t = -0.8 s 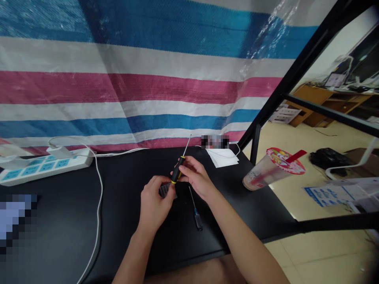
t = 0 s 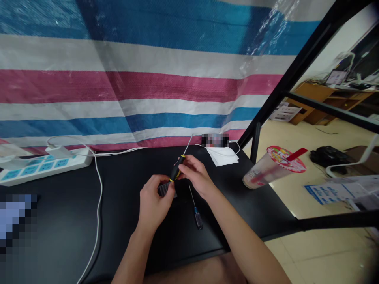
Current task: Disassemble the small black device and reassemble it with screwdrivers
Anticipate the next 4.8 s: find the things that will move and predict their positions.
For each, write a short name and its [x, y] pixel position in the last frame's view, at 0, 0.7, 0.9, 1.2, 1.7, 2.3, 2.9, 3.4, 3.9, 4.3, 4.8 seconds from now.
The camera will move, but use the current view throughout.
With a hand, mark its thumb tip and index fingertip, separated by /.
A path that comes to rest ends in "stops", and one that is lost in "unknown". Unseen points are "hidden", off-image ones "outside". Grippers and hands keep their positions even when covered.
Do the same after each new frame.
black and yellow screwdriver: [178, 165] [177, 167] [177, 167] [177, 167] [177, 167] [177, 167] [175, 170] [174, 170] [162, 168] [156, 167] [172, 173]
left hand: [171, 183]/[170, 183] [168, 184]/[168, 180] [167, 183]/[167, 178] [163, 183]/[167, 182] [167, 184]/[168, 179] [166, 184]/[165, 173] [166, 186]/[164, 178] [167, 186]/[167, 174] [160, 183]/[157, 172] [157, 180]/[153, 172] [166, 186]/[165, 174]
right hand: [178, 166]/[179, 160] [175, 170]/[178, 164] [174, 171]/[178, 164] [174, 171]/[179, 165] [174, 171]/[179, 165] [174, 171]/[179, 165] [169, 179]/[174, 169] [169, 179]/[174, 170] [172, 172]/[174, 168] [173, 172]/[174, 169] [175, 169]/[173, 167]

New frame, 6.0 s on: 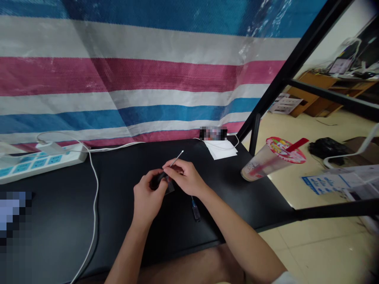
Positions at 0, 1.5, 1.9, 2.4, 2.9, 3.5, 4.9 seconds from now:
black and yellow screwdriver: [166, 171] [172, 169] [171, 170] [171, 169] [171, 169] [171, 169] [150, 167]
left hand: [164, 179]/[162, 172] [166, 185]/[169, 172] [165, 185]/[170, 172] [166, 185]/[170, 172] [166, 186]/[169, 172] [168, 181]/[169, 172] [154, 177]/[149, 169]
right hand: [165, 169]/[164, 168] [170, 162]/[171, 166] [170, 162]/[171, 166] [171, 162]/[171, 166] [170, 162]/[171, 166] [170, 163]/[170, 167] [173, 161]/[171, 161]

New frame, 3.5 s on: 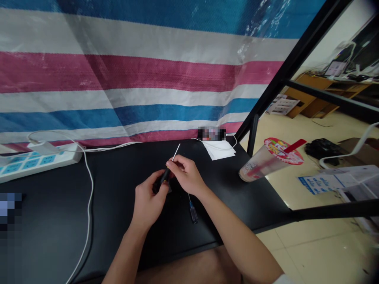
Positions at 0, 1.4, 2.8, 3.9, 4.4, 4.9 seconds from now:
black and yellow screwdriver: [168, 170] [146, 168] [117, 206] stops
small black device with label: [173, 194] [173, 194] [167, 212] [148, 214] [146, 236] [111, 282]
left hand: [165, 182]/[166, 172] [151, 178]/[146, 170] [184, 217]/[179, 174] [152, 225]/[155, 176] [132, 257]/[86, 212] [89, 272]/[120, 230]
right hand: [167, 163]/[167, 168] [170, 162]/[169, 161] [192, 210]/[188, 198] [191, 219]/[191, 202] [165, 232]/[172, 225] [151, 272]/[137, 256]

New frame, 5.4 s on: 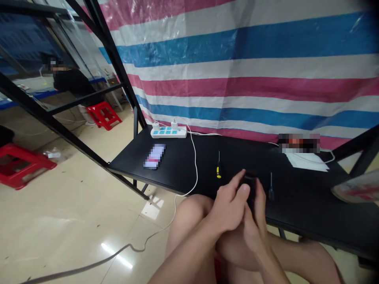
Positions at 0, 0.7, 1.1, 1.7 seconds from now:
small black device with label: [249, 192] [248, 190] [245, 186] [241, 181]
left hand: [246, 185]/[244, 171] [235, 180]/[238, 181] [233, 177]/[234, 180] [237, 201]/[243, 202]
right hand: [242, 200]/[257, 182] [264, 182]/[263, 180] unknown

